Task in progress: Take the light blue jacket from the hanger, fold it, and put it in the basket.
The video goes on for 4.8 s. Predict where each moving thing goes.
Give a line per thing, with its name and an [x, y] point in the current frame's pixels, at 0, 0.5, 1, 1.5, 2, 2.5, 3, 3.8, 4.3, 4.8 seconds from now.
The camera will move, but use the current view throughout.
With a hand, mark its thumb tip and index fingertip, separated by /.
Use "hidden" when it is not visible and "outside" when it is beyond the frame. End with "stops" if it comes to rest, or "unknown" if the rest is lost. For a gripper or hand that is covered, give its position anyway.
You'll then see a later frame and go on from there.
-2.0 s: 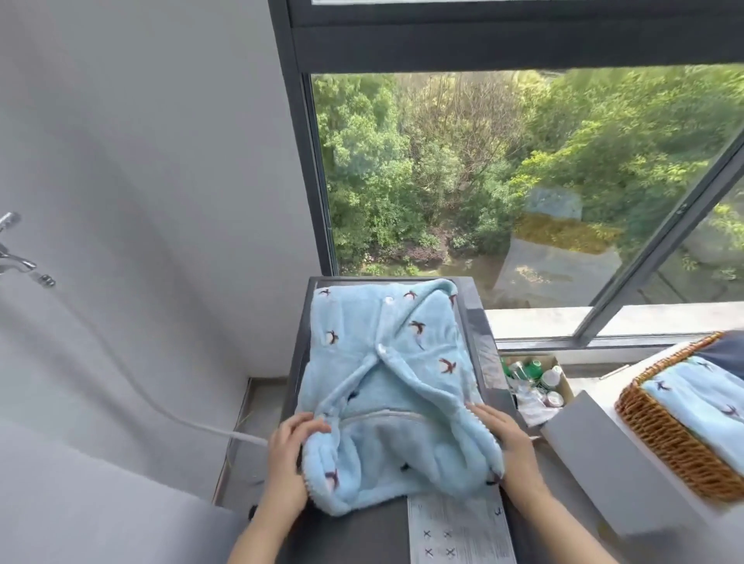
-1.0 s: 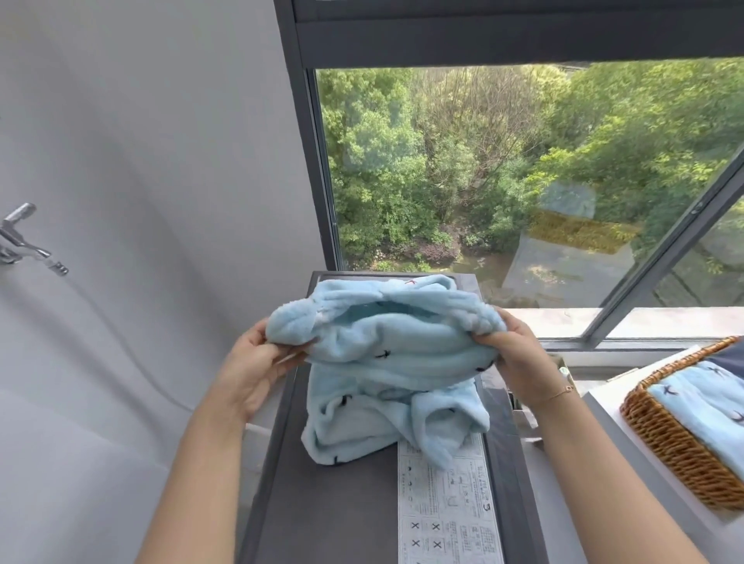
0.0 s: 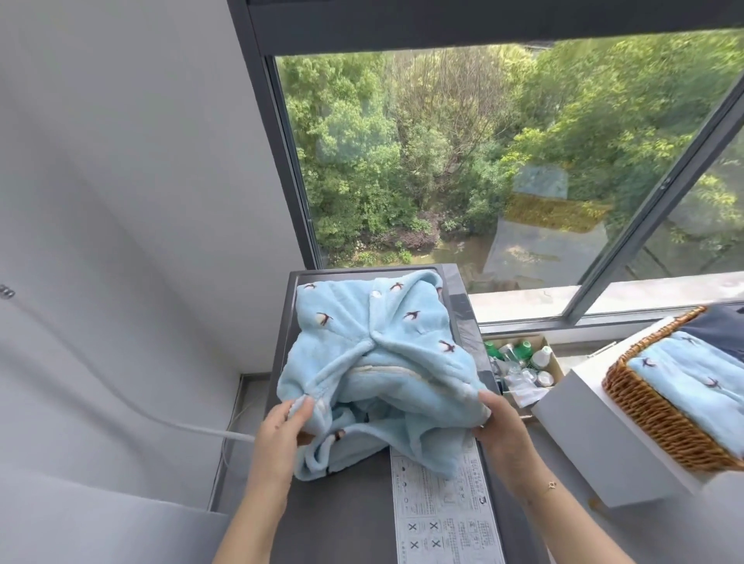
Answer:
light blue fleece jacket: [381, 366] [383, 378] [387, 372] [391, 367] [392, 370] [389, 371] [385, 380] [391, 391] stops
left hand: [315, 397]/[319, 413] [343, 437]/[351, 438] [328, 290]/[336, 285] [426, 281]/[421, 288] [448, 279]/[449, 277] [452, 276]/[451, 276] [299, 383]/[290, 399] [354, 470]/[344, 454] [339, 371]/[308, 329] [349, 371]/[305, 366]
right hand: [471, 392]/[448, 389] [452, 432]/[437, 432] [476, 353]/[473, 345] [434, 304]/[447, 323] [462, 322]/[460, 345] [467, 350]/[458, 357] [466, 391]/[478, 388] [453, 472]/[436, 441] [451, 368]/[480, 357] [422, 378]/[449, 377]

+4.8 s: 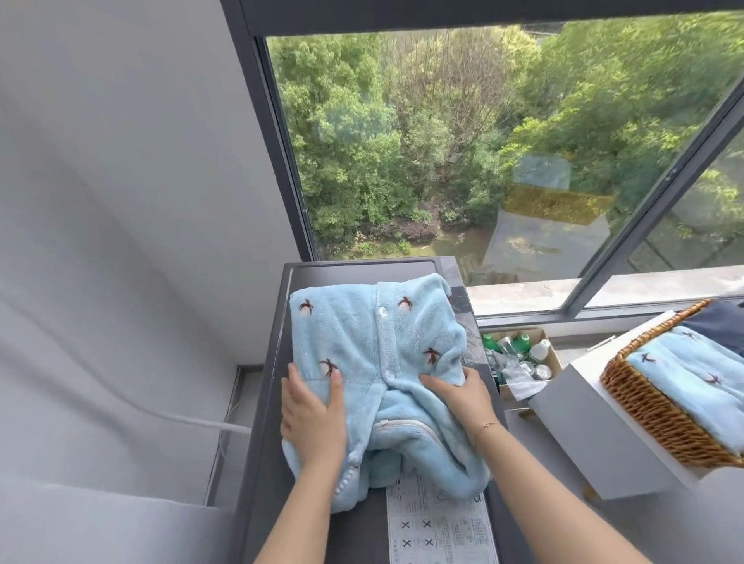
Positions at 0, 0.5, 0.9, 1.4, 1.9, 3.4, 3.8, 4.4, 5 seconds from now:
light blue fleece jacket: [382, 384] [389, 397] [462, 412] outside outside [734, 376] [729, 376] outside [734, 374]
left hand: [341, 369]/[297, 363] [351, 377]/[347, 391] [422, 386]/[418, 385] [743, 382]/[707, 373] outside outside outside [712, 342]/[670, 347] [707, 373]/[704, 385]
right hand: [416, 375]/[445, 374] [427, 382]/[424, 387] [516, 407]/[500, 398] outside outside outside outside outside outside

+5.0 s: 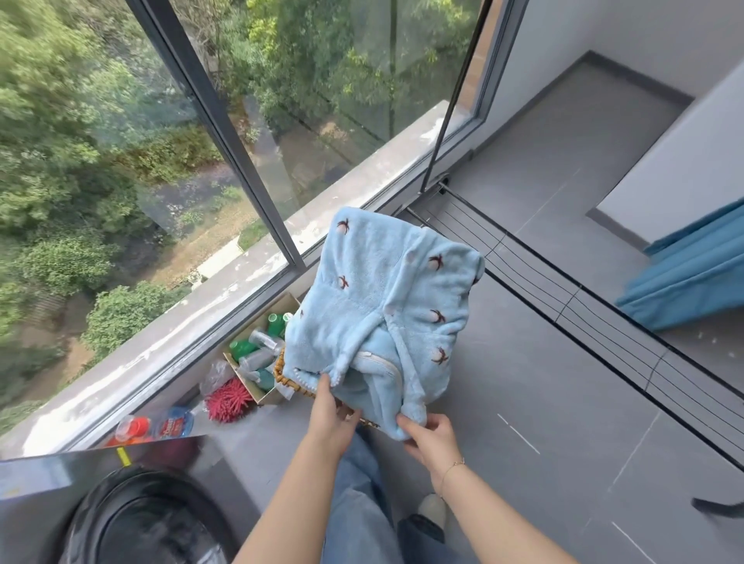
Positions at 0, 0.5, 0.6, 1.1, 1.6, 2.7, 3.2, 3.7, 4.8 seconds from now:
light blue fleece jacket: [384, 320] [383, 318] [383, 318] [383, 318] [383, 318] [390, 317] [405, 327] [295, 374] hidden
brown wicker basket: [374, 340] [376, 341] [374, 336] [387, 342] [395, 336] [398, 337] [410, 344] [317, 376] hidden
left hand: [334, 369]/[346, 373] [326, 371]/[345, 366] [303, 386]/[324, 379] [313, 387]/[322, 384] [317, 383]/[314, 383] [334, 398]/[335, 398] [337, 424]/[342, 420] outside unknown
right hand: [396, 418]/[411, 418] [423, 390]/[442, 372] [432, 353]/[439, 335] [435, 218]/[422, 214] [403, 234]/[406, 240] [400, 237]/[406, 243] [411, 244]/[418, 249] [314, 243]/[339, 244] unknown

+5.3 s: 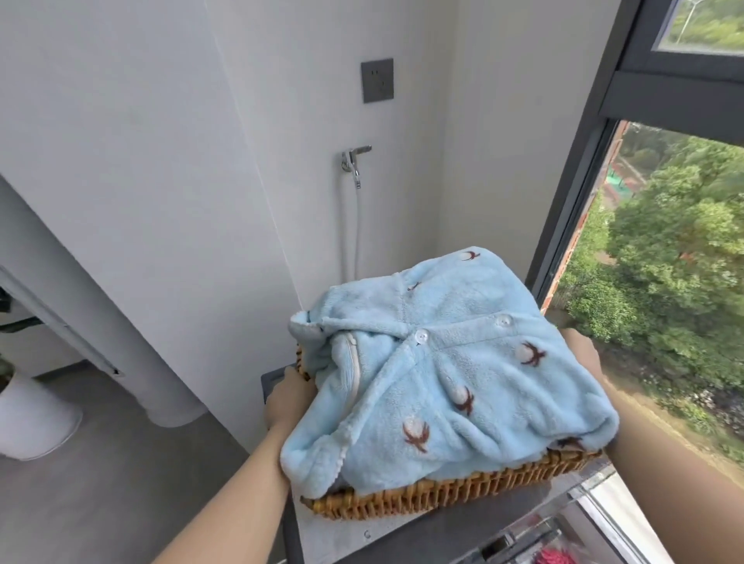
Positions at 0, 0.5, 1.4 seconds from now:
light blue fleece jacket: [442, 366] [438, 356] [390, 359]
brown wicker basket: [442, 430] [431, 430] [339, 443]
left hand: [310, 384]/[305, 392] [314, 376]/[315, 373] [311, 423]/[286, 407]
right hand: [551, 347]/[546, 357] [581, 403]/[568, 398] [414, 472]/[423, 458]

